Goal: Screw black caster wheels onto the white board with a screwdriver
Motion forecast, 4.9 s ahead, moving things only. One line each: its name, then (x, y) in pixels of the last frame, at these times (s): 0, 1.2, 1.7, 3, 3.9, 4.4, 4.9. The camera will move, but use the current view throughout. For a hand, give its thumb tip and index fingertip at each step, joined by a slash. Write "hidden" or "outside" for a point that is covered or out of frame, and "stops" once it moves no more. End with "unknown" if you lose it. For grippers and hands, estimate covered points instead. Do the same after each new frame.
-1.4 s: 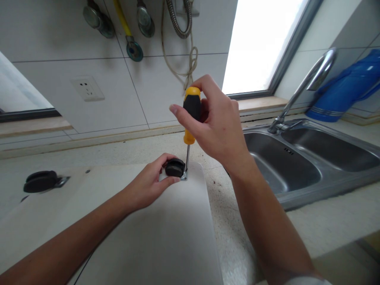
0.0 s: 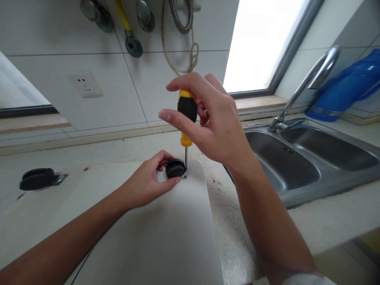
right hand: (172, 104)/(167, 91) (178, 99)/(164, 83) (179, 100)/(163, 90) (176, 103)/(166, 92) (167, 109)/(170, 99) (168, 109)/(165, 102) (168, 103)/(169, 100)

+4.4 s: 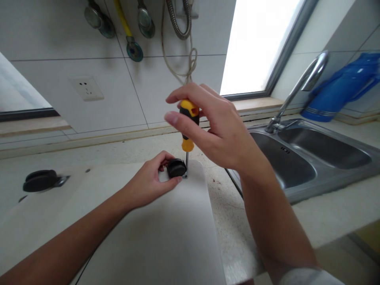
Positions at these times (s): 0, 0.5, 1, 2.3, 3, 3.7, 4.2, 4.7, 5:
yellow and black screwdriver: (188, 142) (188, 140) (189, 142) (189, 142) (191, 143) (277, 195) (275, 229) (274, 251) (277, 256)
left hand: (181, 177)/(176, 164) (181, 177)/(176, 165) (181, 177)/(176, 165) (181, 176)/(176, 164) (182, 176)/(176, 164) (185, 184)/(181, 158) unknown
right hand: (171, 111)/(167, 105) (171, 106)/(171, 103) (167, 110)/(178, 111) (179, 115)/(166, 100) (169, 120)/(177, 114) (373, 170)/(340, 170) unknown

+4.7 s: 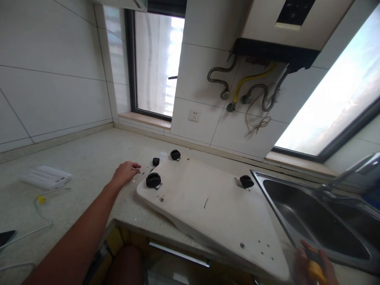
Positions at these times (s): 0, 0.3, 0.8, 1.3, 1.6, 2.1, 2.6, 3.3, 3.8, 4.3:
yellow and black screwdriver: (315, 272) (317, 275) (321, 260) (316, 266) (326, 274) outside (333, 247) (297, 166) (277, 165) (274, 164)
small metal screw: hidden hidden (195, 173) (241, 211) (242, 214) (244, 217) (258, 197) (265, 186) (265, 172) (267, 169)
left hand: (144, 166)/(141, 163) (140, 171)/(141, 174) (197, 173)/(193, 169) (245, 208)/(237, 204) (244, 211)/(237, 206) (245, 213)/(242, 212) (263, 194)/(257, 168) (250, 180)/(256, 177) (244, 174)/(252, 171) (245, 177)/(255, 176)
right hand: (310, 244)/(303, 243) (314, 250)/(304, 243) outside/(368, 280) outside outside outside outside (319, 144)/(314, 146) (288, 149)/(286, 144) (272, 156)/(274, 148)

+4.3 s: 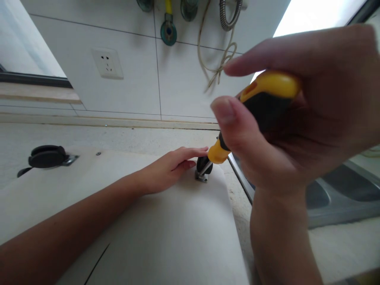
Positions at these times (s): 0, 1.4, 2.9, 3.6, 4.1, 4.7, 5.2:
yellow and black screwdriver: (224, 147) (214, 146) (211, 150) (217, 155) (216, 158) (217, 157) (212, 158)
small metal screw: (198, 177) (205, 183) (199, 188) (202, 189) (203, 195) (202, 189) (202, 193)
left hand: (195, 162)/(212, 155) (196, 163)/(204, 164) (197, 163)/(208, 160) stops

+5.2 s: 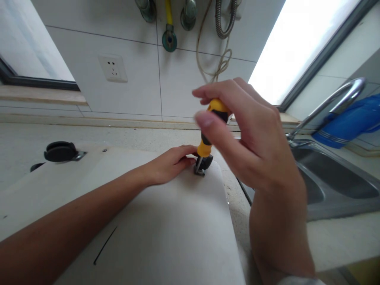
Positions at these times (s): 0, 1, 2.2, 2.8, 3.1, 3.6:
yellow and black screwdriver: (205, 146) (211, 147) (206, 148) (209, 150) (205, 148) (223, 156)
small metal screw: (197, 173) (198, 173) (199, 174) (201, 174) (200, 174) (199, 182)
right hand: (203, 114)/(189, 100) (225, 118)/(195, 79) (193, 124)/(192, 112) (198, 126)/(193, 84) (197, 125)/(189, 105) (219, 123)/(230, 122)

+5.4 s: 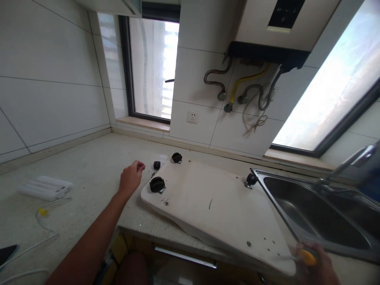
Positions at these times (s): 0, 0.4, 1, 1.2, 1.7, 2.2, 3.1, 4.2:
yellow and black screwdriver: hidden hidden (354, 283) outside outside (360, 270) (298, 155) (283, 160)
black caster wheel: (252, 180) (252, 180) (252, 180) (252, 180) (252, 180) (252, 180) (248, 179) (241, 177)
small metal screw: hidden hidden (262, 229) (263, 230) (264, 229) (267, 212) (253, 156) (271, 170)
left hand: (143, 165)/(145, 167) (213, 187)/(210, 183) (266, 227)/(256, 221) (265, 229)/(258, 224) (265, 226)/(262, 225) (277, 204)/(276, 184) (247, 181)/(252, 174) (241, 183)/(238, 175)

